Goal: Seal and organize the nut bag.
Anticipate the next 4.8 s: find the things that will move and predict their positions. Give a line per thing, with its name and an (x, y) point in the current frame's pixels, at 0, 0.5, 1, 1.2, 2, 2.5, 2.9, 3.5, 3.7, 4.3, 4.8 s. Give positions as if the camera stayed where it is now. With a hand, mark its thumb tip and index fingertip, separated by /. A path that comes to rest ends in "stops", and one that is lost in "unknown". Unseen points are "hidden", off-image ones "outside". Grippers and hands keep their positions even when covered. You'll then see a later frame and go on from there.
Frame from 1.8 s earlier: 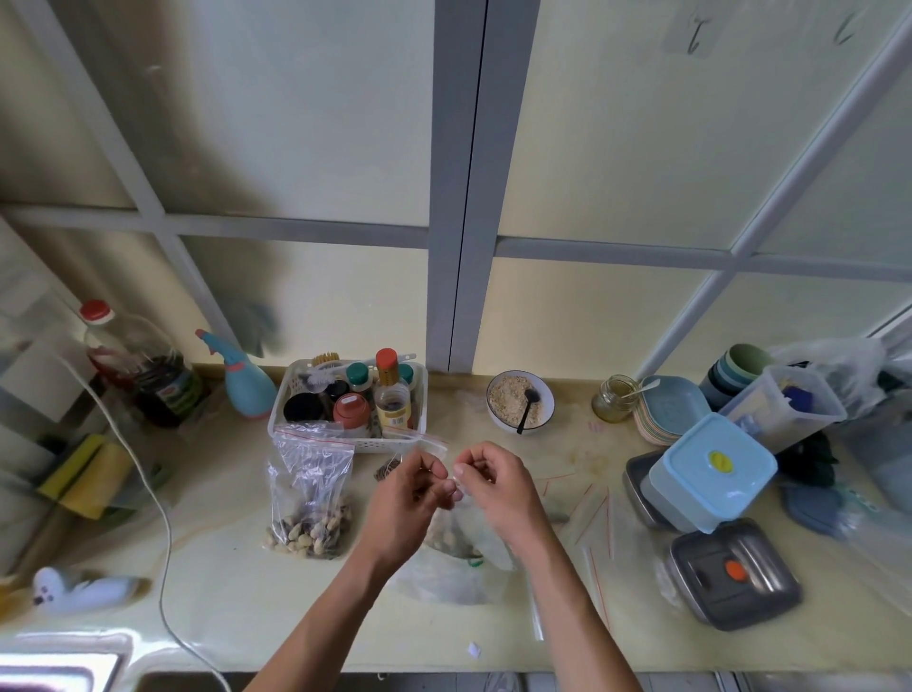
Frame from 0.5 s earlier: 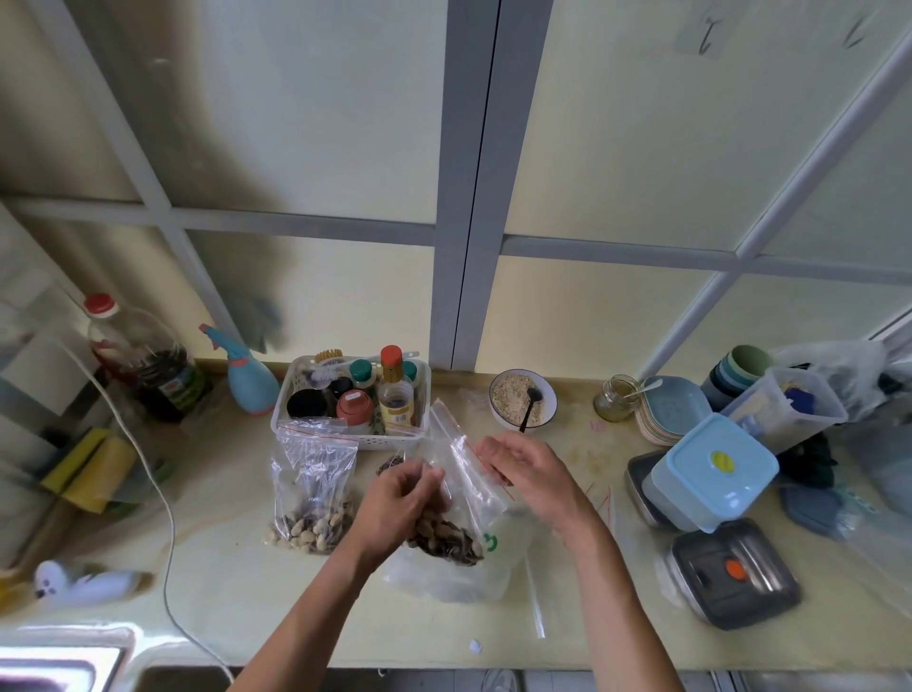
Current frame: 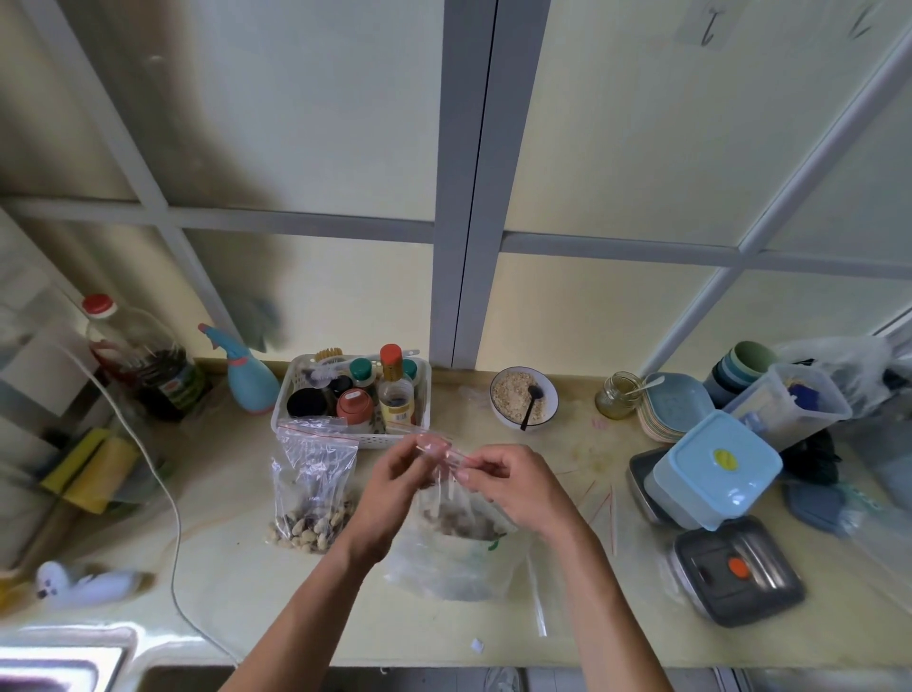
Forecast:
clear zip bag of nuts: (459, 502) (451, 504) (448, 495) (454, 502) (456, 509) (450, 510) (452, 510) (450, 497) (436, 486) (443, 484) (432, 495)
left hand: (439, 458)/(447, 460) (449, 459)/(450, 468) (447, 451)/(441, 468) (447, 464)/(439, 479) (446, 468)/(438, 483) (452, 463)/(448, 471) (443, 465)/(439, 475) (417, 447)/(412, 459) (412, 435)/(409, 447) (404, 472)/(417, 460) (422, 469)/(423, 511)
right hand: (457, 473)/(455, 474) (463, 468)/(465, 469) (460, 456)/(457, 460) (472, 462)/(474, 468) (501, 468)/(501, 476) (460, 466)/(452, 456) (466, 458)/(468, 464) (525, 468)/(515, 485) (488, 485)/(478, 468) (462, 445)/(445, 470) (470, 441)/(444, 464)

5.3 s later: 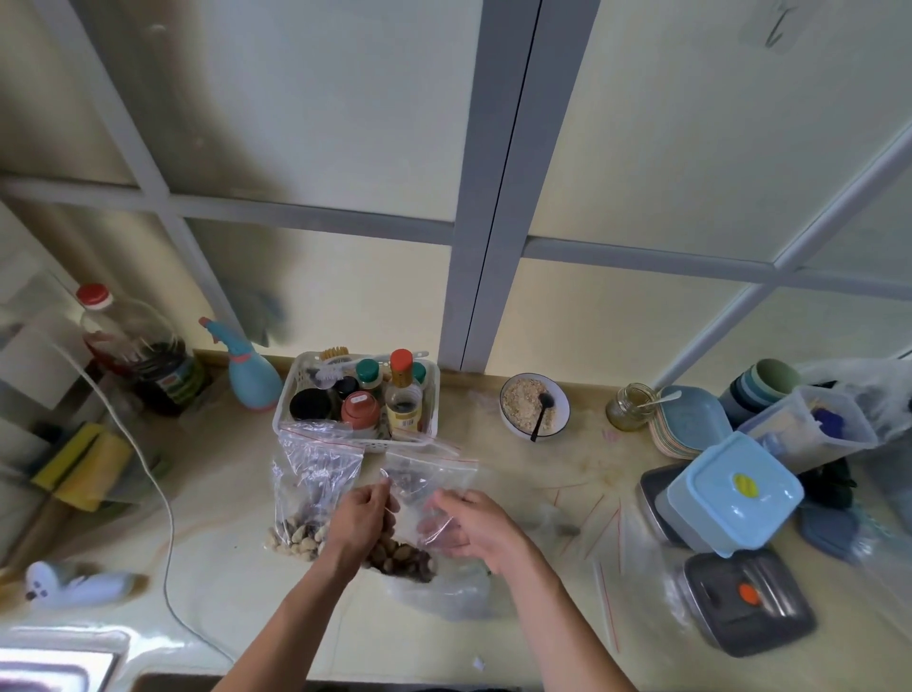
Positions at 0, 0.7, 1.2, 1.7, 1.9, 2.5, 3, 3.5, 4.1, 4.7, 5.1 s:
clear zip bag of nuts: (413, 521) (404, 482) (407, 487) (405, 500) (405, 500) (405, 500) hidden hidden hidden hidden hidden
clear zip bag of nuts: (311, 499) (331, 494) (330, 487) (319, 496) stops
clear zip bag of nuts: hidden hidden hidden (369, 457) (397, 446) (445, 479) (439, 509) (442, 514) (428, 507) (430, 496) (422, 482)
left hand: (386, 476)/(396, 513) (293, 447)/(280, 440) (301, 447)/(305, 455) (328, 424)/(337, 429) (370, 404)/(377, 402) (416, 445)/(423, 449) (437, 459)/(442, 459) (440, 467)/(446, 467) (431, 470)/(428, 466) (425, 496)/(419, 505) (420, 470)/(422, 483)
right hand: (434, 495)/(425, 510) (434, 479)/(416, 479) (422, 478)/(422, 481) (416, 422)/(390, 425) (423, 427)/(421, 423) (468, 458)/(471, 459) (456, 462)/(456, 464) (452, 468)/(453, 473) (448, 474)/(453, 477) (480, 447)/(511, 408) (442, 490)/(465, 452)

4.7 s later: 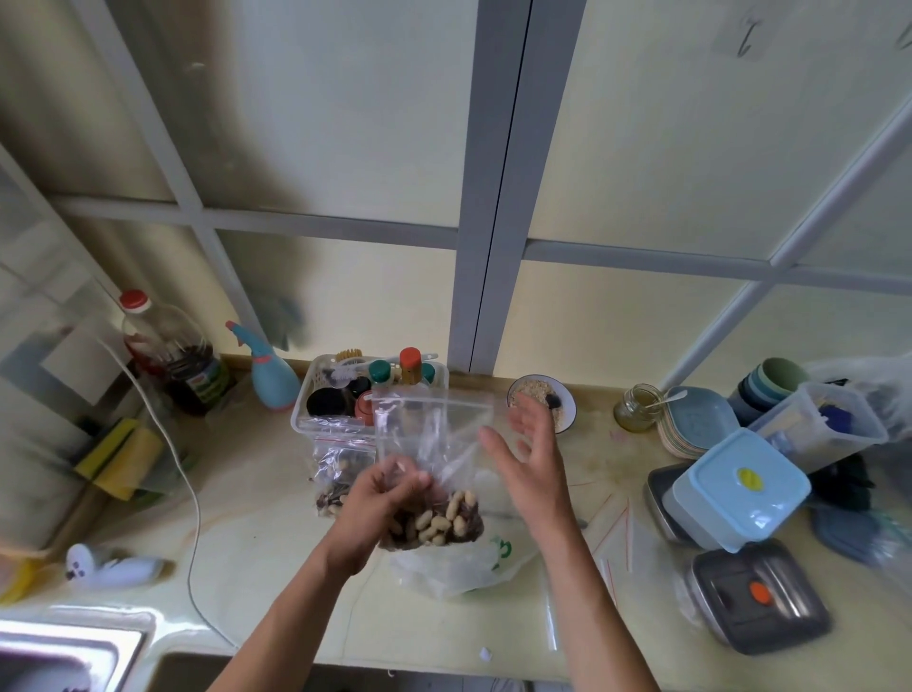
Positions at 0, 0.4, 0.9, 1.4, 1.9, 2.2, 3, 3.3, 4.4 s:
clear zip bag of nuts: (433, 478) (426, 464) (434, 449) (423, 468) (436, 468) (446, 475) (419, 475) (430, 487) (436, 523)
left hand: (429, 478)/(423, 488) (424, 454)/(427, 467) (395, 432)/(423, 443) (375, 423)/(408, 440) (388, 431)/(407, 468) (394, 431)/(416, 460) (371, 425)/(401, 447) (396, 426)/(407, 472) (415, 453)/(427, 498)
right hand: (479, 430)/(510, 397) (443, 470)/(467, 438) (464, 439)/(450, 461) (470, 435)/(446, 469) (485, 435)/(475, 441) (510, 427)/(492, 438) (462, 443)/(433, 446) (446, 460)/(419, 463) (453, 483)/(440, 506)

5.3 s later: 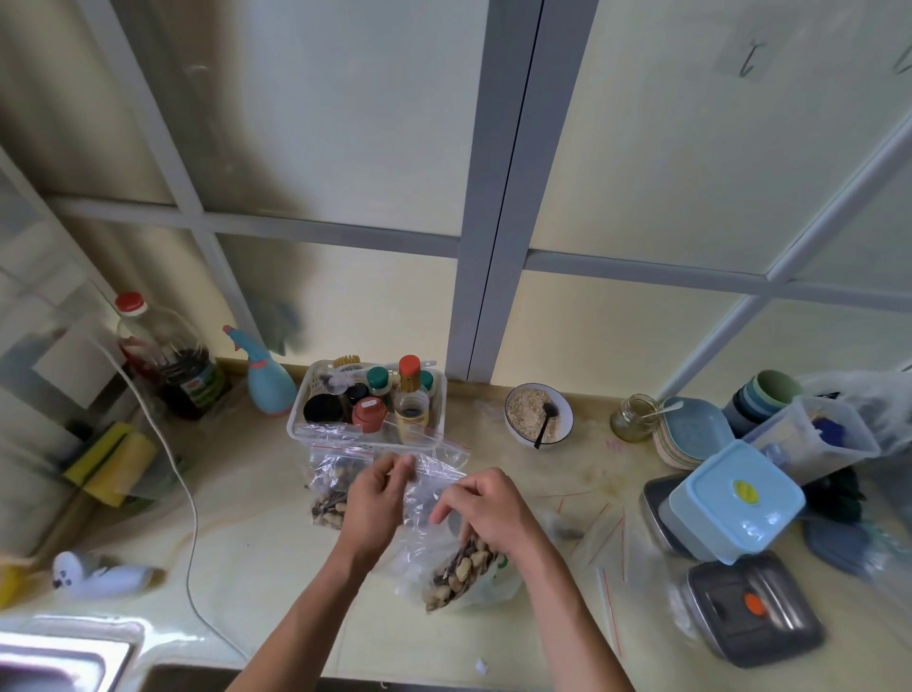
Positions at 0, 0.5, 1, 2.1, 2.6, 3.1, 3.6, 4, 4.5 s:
clear zip bag of nuts: (445, 535) (438, 510) (441, 513) (442, 521) (445, 521) (446, 524) (460, 505) (471, 506) (481, 502)
left hand: (411, 454)/(413, 482) (435, 440)/(439, 465) (452, 448)/(451, 467) (452, 448)/(443, 464) (461, 447)/(452, 467) (456, 457)/(451, 473) (456, 467)/(454, 480) (464, 476)/(462, 489) (457, 489)/(455, 499)
right hand: (446, 493)/(433, 519) (444, 459)/(449, 456) (456, 445)/(452, 455) (455, 446)/(452, 454) (463, 447)/(458, 456) (460, 453)/(454, 459) (485, 447)/(481, 454) (501, 447)/(497, 455) (532, 446)/(526, 446)

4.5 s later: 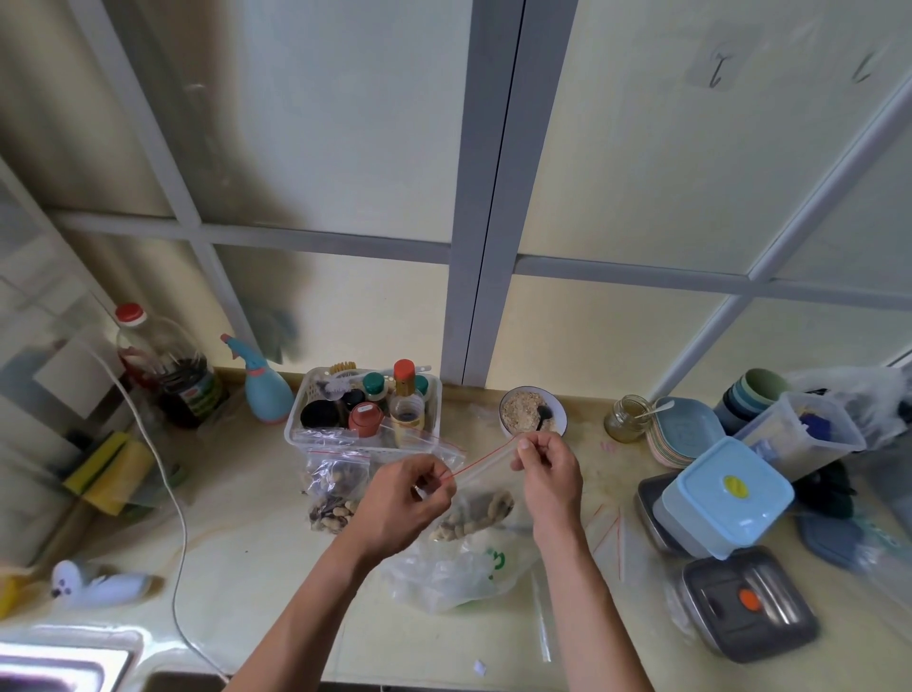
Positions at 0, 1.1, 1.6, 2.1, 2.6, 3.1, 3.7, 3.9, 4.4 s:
clear zip bag of nuts: (475, 499) (441, 497) (423, 490) (418, 482) (408, 475) (388, 482) (383, 500) stops
left hand: (450, 486)/(449, 496) (439, 461)/(432, 467) (419, 447)/(414, 452) (403, 443)/(394, 451) (383, 433)/(372, 441) (361, 437)/(358, 451) (315, 473)/(303, 464) (332, 472)/(299, 460) (323, 477)/(292, 477)
right hand: (524, 445)/(518, 445) (447, 458)/(438, 442) (434, 449)/(434, 450) (461, 449)/(465, 455) (456, 446)/(480, 468) (388, 502)/(380, 500) (432, 457)/(422, 461) (428, 456)/(419, 459) (360, 486)/(385, 479)

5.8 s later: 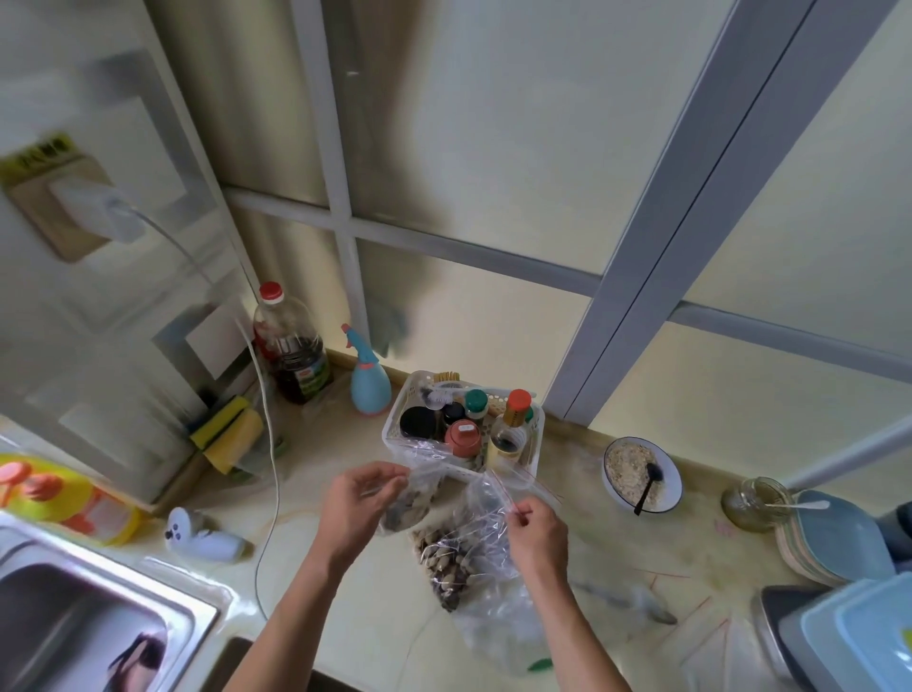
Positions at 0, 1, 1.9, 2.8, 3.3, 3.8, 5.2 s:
clear zip bag of nuts: hidden (511, 548) (525, 565) (533, 572) (543, 557) (550, 547) (537, 555)
clear zip bag of nuts: (459, 549) outside stops
left hand: (406, 483)/(410, 477) (504, 513)/(500, 523) (535, 533)/(524, 537) (537, 526)/(525, 539) (522, 530)/(514, 541) (534, 521)/(501, 531) (514, 508)/(518, 530)
right hand: (515, 515)/(510, 519) (533, 510)/(530, 516) (541, 527)/(532, 528) (545, 522)/(539, 531) (568, 514)/(563, 522) (582, 508)/(576, 515) (521, 516)/(508, 521)

